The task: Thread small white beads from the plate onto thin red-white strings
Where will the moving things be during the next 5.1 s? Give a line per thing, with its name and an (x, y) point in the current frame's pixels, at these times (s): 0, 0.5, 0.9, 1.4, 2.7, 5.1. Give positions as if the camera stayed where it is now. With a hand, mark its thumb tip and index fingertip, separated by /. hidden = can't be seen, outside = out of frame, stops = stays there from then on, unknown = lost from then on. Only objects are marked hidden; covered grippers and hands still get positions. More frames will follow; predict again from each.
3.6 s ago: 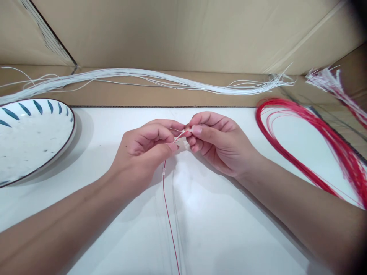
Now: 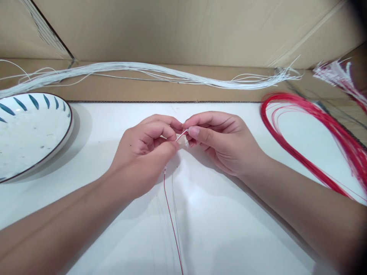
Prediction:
small white bead: (188, 130) (180, 140) hidden hidden hidden hidden
left hand: (177, 142)/(180, 152) (178, 145)/(179, 156) (191, 141)/(182, 145) (173, 132)/(176, 143) (178, 141)/(178, 153) unknown
right hand: (185, 130)/(188, 128) (177, 146)/(183, 135) (184, 133)/(188, 142) (185, 133)/(185, 137) (191, 126)/(193, 126) (54, 129)/(41, 131)

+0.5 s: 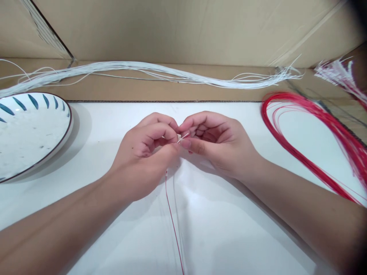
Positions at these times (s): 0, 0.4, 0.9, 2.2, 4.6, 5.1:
left hand: (177, 145)/(179, 156) (191, 141)/(182, 145) (173, 132)/(176, 143) (177, 141)/(178, 153) unknown
right hand: (176, 146)/(183, 135) (183, 133)/(188, 142) (185, 133)/(185, 137) (190, 126)/(193, 126) (53, 129)/(41, 131) (29, 126)/(38, 137)

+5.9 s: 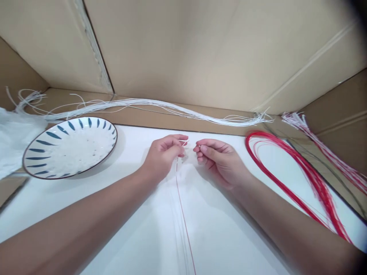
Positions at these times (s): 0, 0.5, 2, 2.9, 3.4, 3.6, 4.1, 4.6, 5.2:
thin red string with white tip: (179, 195) (182, 184) (184, 182) (183, 184) (182, 185) (185, 186) (194, 184) (181, 181) (183, 182)
small white bead: (198, 147) (200, 150) (201, 151) (200, 152) (198, 155) (195, 159) hidden hidden hidden
left hand: (185, 149)/(183, 155) (192, 156)/(189, 164) (193, 157)/(190, 165) (195, 157)/(192, 166) (193, 159)/(192, 168) (195, 161)/(194, 169) (197, 161)/(200, 161) (181, 149)/(187, 154) (189, 151)/(189, 158)
right hand: (200, 146)/(199, 143) (203, 149)/(199, 147) (201, 151)/(202, 149) (200, 152)/(202, 149) (197, 156)/(199, 152) (195, 160)/(196, 153) (200, 152)/(200, 156) (191, 162)/(185, 159) (197, 154)/(200, 158)

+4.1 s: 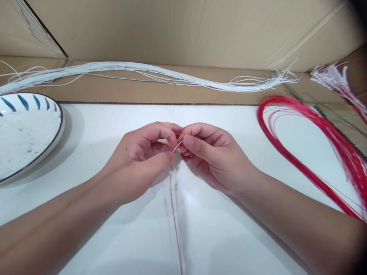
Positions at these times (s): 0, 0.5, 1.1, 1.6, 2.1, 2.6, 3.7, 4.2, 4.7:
thin red string with white tip: (171, 192) (155, 185) (156, 188) (159, 192) (159, 192) (159, 193) (169, 192) (160, 190) (159, 192)
left hand: (181, 152)/(183, 152) (157, 134)/(163, 142) (168, 137)/(166, 149) (176, 147)/(172, 158) (176, 147)/(170, 159) (177, 148)/(172, 162) (178, 152)/(180, 157) (170, 140)/(171, 152) (173, 142)/(170, 155)
right hand: (182, 138)/(184, 144) (177, 150)/(168, 147) (182, 140)/(185, 146) (183, 135)/(182, 135) (183, 135)/(183, 134) (180, 139)/(183, 136) (181, 136)/(187, 144) (195, 138)/(186, 135) (191, 123)/(191, 129)

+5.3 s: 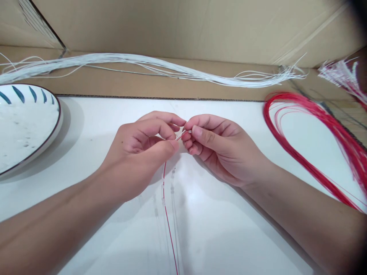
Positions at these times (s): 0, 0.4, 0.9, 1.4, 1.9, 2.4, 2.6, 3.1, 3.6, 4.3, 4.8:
thin red string with white tip: (163, 188) (163, 188) (163, 190) (164, 190) (165, 191) (163, 192) (167, 192) (170, 192) (171, 194) (175, 193) (169, 190)
small white bead: (190, 131) (190, 132) (190, 132) (187, 133) (186, 134) (183, 140) (181, 142) hidden hidden hidden hidden
left hand: (177, 142)/(175, 155) (179, 143)/(174, 157) (179, 143)/(175, 157) (178, 144)/(177, 157) (179, 143)/(178, 157) (182, 144)/(178, 159) (182, 146)/(177, 159) (180, 147)/(177, 160) (185, 145)/(178, 161) (187, 143)/(180, 156) (179, 139)/(176, 149)
right hand: (190, 127)/(190, 128) (189, 127)/(189, 130) (189, 127)/(189, 131) (186, 128)/(187, 130) (185, 132)/(191, 128) (182, 139)/(188, 132) (180, 141)/(185, 131) (186, 133)/(190, 143) (182, 141)/(191, 150) (185, 132)/(191, 142) (200, 139)/(190, 136)

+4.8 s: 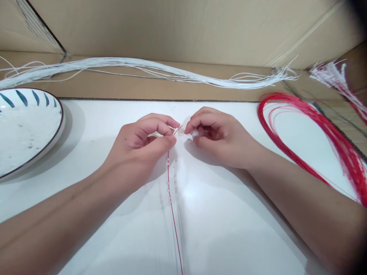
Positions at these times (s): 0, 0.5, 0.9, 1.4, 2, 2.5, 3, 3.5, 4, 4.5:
thin red string with white tip: (169, 187) (168, 188) (169, 187) (169, 188) (167, 189) (168, 190) (168, 191) (168, 192) (166, 193) (165, 194)
small white bead: hidden (192, 129) (190, 131) (189, 131) (186, 134) (184, 138) (183, 138) (183, 139) (182, 141) (181, 142)
left hand: (178, 138)/(174, 148) (177, 138)/(173, 149) (179, 143)/(174, 156) (179, 144)/(174, 156) (180, 143)/(175, 158) (179, 144)/(174, 159) (178, 147)/(175, 160) (179, 146)/(176, 159) (177, 149)/(175, 162) (173, 151)/(172, 164)
right hand: (197, 139)/(188, 135) (190, 131)/(192, 134) (187, 128)/(188, 132) (188, 127)/(187, 129) (184, 132)/(185, 134) (182, 135)/(182, 137) (182, 134)/(182, 136) (182, 134)/(183, 137) (179, 137)/(179, 143) (176, 143)/(189, 134)

